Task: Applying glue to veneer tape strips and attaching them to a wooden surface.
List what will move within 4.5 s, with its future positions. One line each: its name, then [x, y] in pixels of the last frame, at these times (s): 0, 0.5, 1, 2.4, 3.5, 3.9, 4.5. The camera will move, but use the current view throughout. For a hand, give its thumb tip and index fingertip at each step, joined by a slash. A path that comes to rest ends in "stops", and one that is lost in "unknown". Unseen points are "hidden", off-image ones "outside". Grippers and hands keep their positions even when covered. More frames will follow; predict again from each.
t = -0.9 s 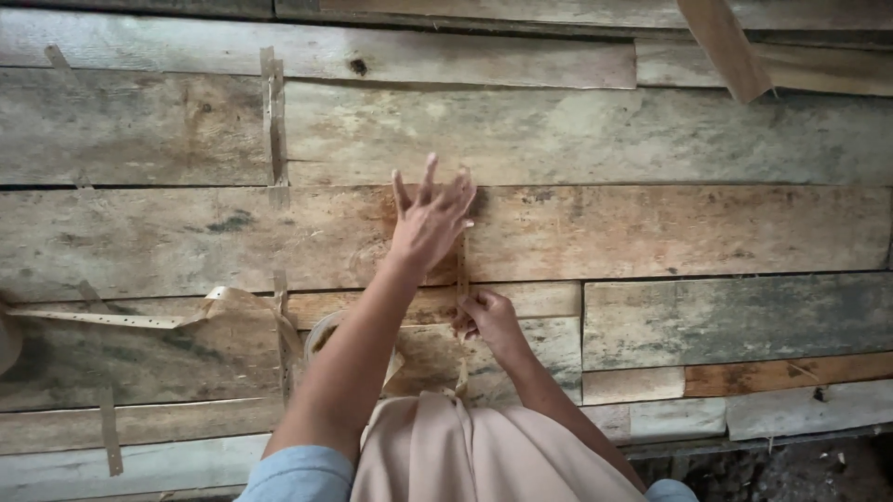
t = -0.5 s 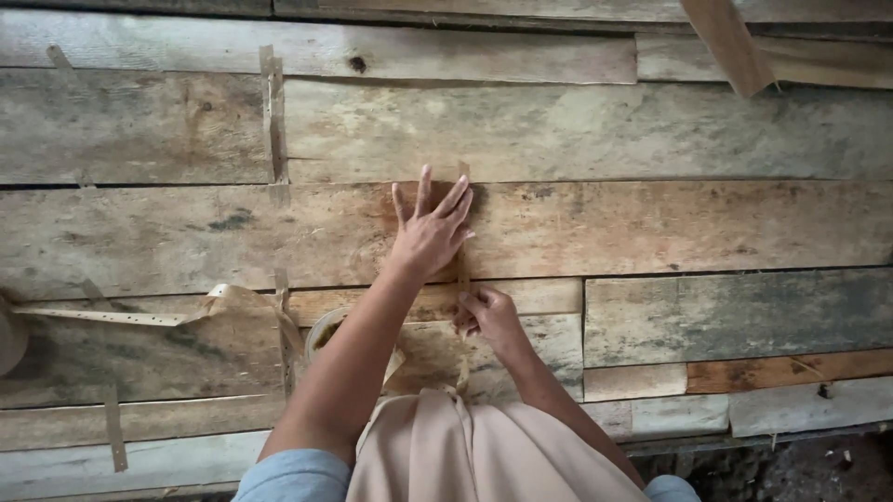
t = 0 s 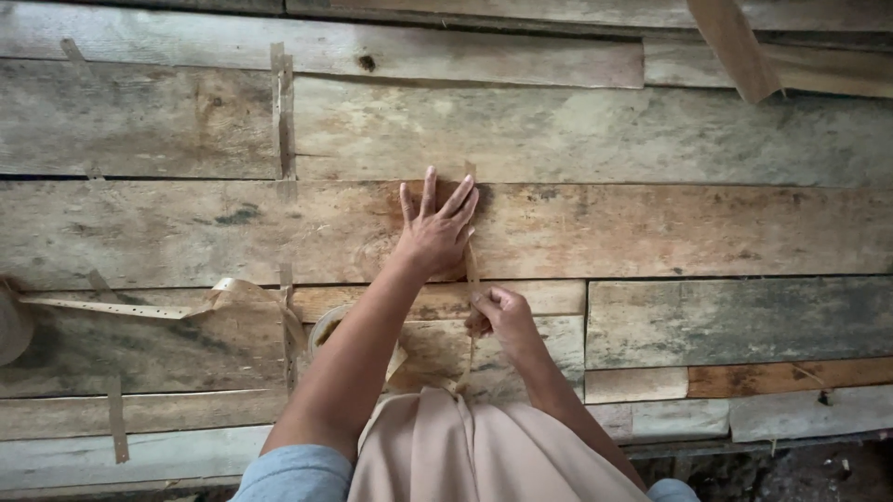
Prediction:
short brown veneer tape strip: [473, 273] [467, 274] [468, 273] [469, 286] [472, 294] stops
left hand: [472, 235]/[477, 194] [469, 250]/[475, 195] [472, 252]/[479, 212] [470, 264]/[481, 223] [466, 282]/[480, 222] [452, 289]/[480, 222] [452, 292]/[484, 221]
right hand: [470, 295]/[471, 310] [463, 295]/[464, 306] [464, 291]/[466, 304] [470, 303]/[465, 318] [509, 310]/[518, 302] [506, 310]/[514, 313] [467, 310]/[485, 307]

